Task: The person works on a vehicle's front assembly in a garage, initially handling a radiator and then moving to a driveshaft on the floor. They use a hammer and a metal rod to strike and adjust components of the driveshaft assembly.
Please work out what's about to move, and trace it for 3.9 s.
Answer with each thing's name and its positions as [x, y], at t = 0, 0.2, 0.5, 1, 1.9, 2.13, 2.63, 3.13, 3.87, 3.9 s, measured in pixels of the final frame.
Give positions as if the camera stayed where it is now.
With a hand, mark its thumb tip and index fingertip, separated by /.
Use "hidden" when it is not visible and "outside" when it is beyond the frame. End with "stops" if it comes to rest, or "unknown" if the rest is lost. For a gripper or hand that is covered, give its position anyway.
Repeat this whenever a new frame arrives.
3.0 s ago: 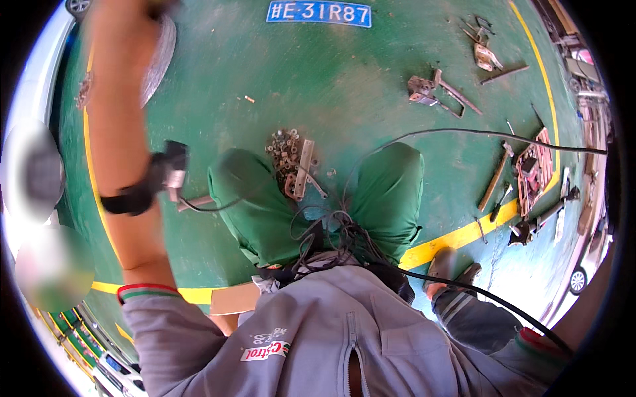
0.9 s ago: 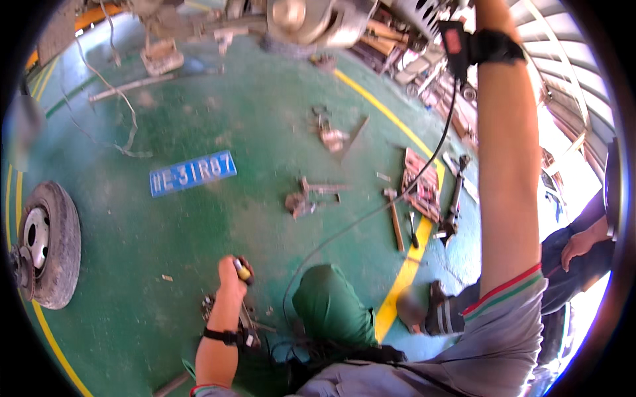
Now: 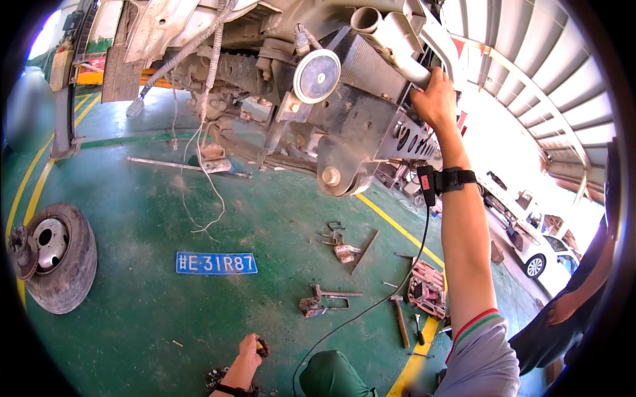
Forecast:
right hand: [421, 89]/[431, 75] [421, 89]/[431, 75] [420, 88]/[430, 75] [419, 89]/[431, 75] [422, 87]/[434, 74] [422, 88]/[434, 75] [419, 85]/[432, 68] [421, 84]/[435, 67] [443, 95]/[452, 82] [445, 96]/[452, 85]

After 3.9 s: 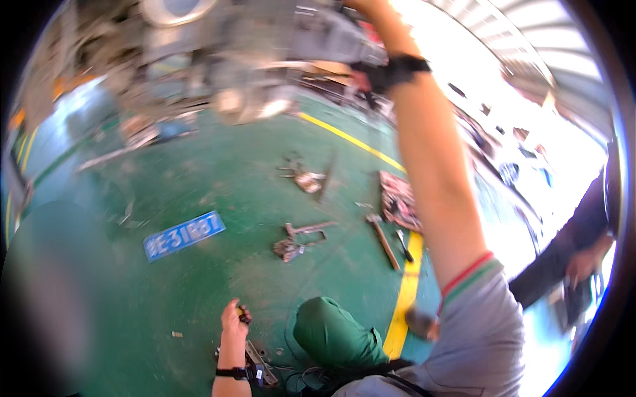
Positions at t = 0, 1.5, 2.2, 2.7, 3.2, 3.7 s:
metal socket with yellow band: [241, 313] [235, 310] [239, 312] [241, 306] [242, 308] [227, 316]

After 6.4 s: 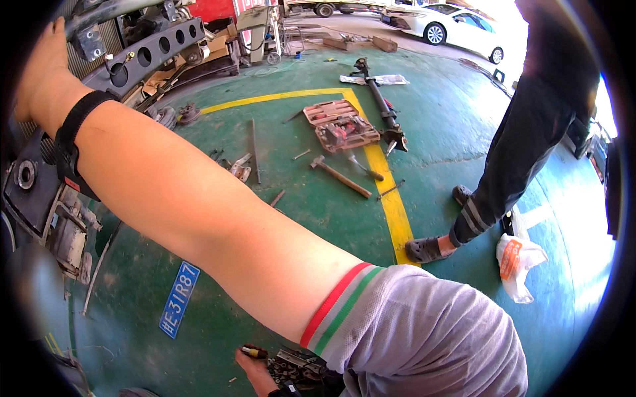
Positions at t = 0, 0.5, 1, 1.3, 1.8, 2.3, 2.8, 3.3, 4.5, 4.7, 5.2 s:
metal socket with yellow band: [251, 351] [250, 351] [253, 353] [255, 346] [253, 340] [247, 336] [249, 334] [249, 342] hidden hidden hidden
left hand: [237, 349]/[247, 348] [237, 344]/[243, 348] [246, 347]/[247, 347] [245, 340]/[250, 342] [241, 336]/[247, 335] [235, 334]/[240, 333] [236, 332]/[242, 331] [239, 340]/[244, 338] unknown

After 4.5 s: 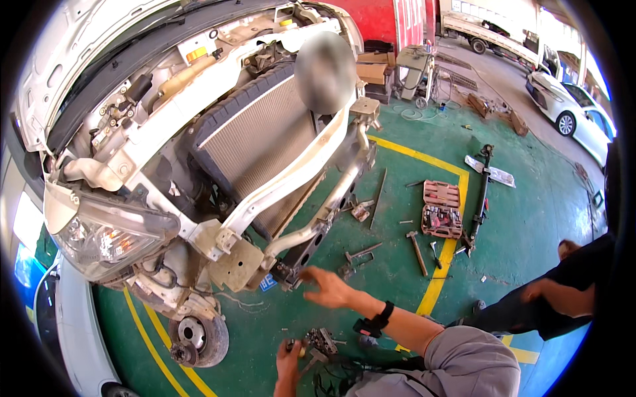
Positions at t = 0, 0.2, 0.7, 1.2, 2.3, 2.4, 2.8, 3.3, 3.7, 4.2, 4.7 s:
metal socket with yellow band: [292, 346] [303, 322] [381, 285] [449, 242] [495, 195] [499, 195] [517, 200] [521, 218] [520, 219] [515, 211] [511, 204]
left hand: [296, 342]/[300, 344] [314, 316]/[313, 313] [377, 290]/[372, 279] [327, 210]/[311, 199] [297, 164]/[276, 167] [298, 162]/[277, 166] [312, 153]/[288, 155] [320, 149]/[298, 154] [325, 152]/[301, 156] [318, 152]/[296, 156] [320, 151]/[297, 158]
right hand: [307, 294]/[302, 272] [322, 330]/[307, 304] [376, 297]/[365, 277] [445, 237]/[440, 251] [507, 184]/[490, 193] [511, 185]/[494, 193] [526, 192]/[515, 189] [528, 209]/[519, 208] [528, 211]/[516, 217] [524, 201]/[510, 211] [515, 196]/[505, 205]

